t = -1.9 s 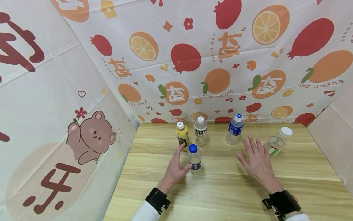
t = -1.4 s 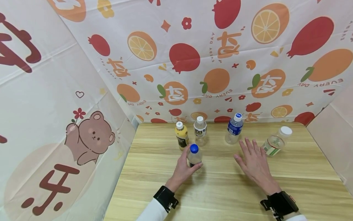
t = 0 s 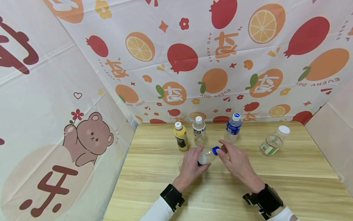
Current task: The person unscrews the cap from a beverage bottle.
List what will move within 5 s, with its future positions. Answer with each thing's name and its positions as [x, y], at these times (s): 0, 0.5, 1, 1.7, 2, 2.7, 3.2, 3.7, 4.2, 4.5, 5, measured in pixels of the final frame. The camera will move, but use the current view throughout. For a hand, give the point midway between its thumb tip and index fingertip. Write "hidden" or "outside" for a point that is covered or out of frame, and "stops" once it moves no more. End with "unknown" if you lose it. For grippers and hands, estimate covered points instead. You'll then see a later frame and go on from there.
right hand: [218, 148] [217, 152] [217, 153] [216, 154] [214, 155] [216, 157] [217, 158] [215, 151] [216, 154] stops

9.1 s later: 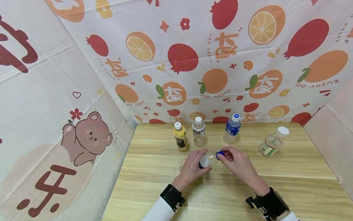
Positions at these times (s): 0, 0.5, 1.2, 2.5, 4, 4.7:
blue bottle cap: [221, 154] [221, 154] [221, 154] [227, 159] [228, 164] [228, 165]
right hand: [220, 156] [219, 157] [220, 157] [226, 161] [228, 168] [227, 168]

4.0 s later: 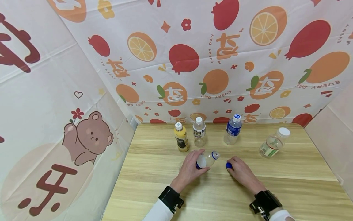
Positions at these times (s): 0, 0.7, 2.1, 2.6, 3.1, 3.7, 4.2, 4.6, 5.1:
clear plastic bottle with blue label: [202, 161] [202, 162] [164, 148] [159, 141] [158, 136] stops
left hand: [207, 162] [206, 162] [163, 147] [155, 139] [155, 134] [154, 133] [151, 139] [164, 147] [175, 142]
right hand: [228, 169] [228, 168] [230, 162] [229, 163] [229, 163] [228, 162] stops

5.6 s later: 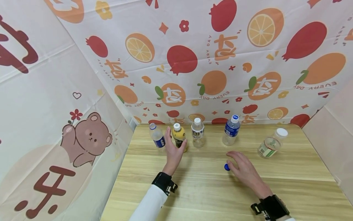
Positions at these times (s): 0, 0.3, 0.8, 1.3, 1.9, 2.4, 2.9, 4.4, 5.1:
yellow bottle with black label: [179, 137] [179, 136] [179, 136] [179, 136] [180, 138] [189, 147] [198, 152] [199, 158] [200, 158]
white cap of the yellow bottle: [176, 126] [177, 127] [177, 127] [177, 127] [179, 130] [189, 140] [203, 144] [214, 150] [215, 151]
left hand: [175, 134] [177, 133] [175, 134] [178, 133] [180, 137] [190, 146] [200, 151] [205, 157] [205, 158]
right hand: [227, 160] [226, 160] [226, 160] [226, 160] [226, 160] [225, 159] [222, 155] [215, 147] [214, 151]

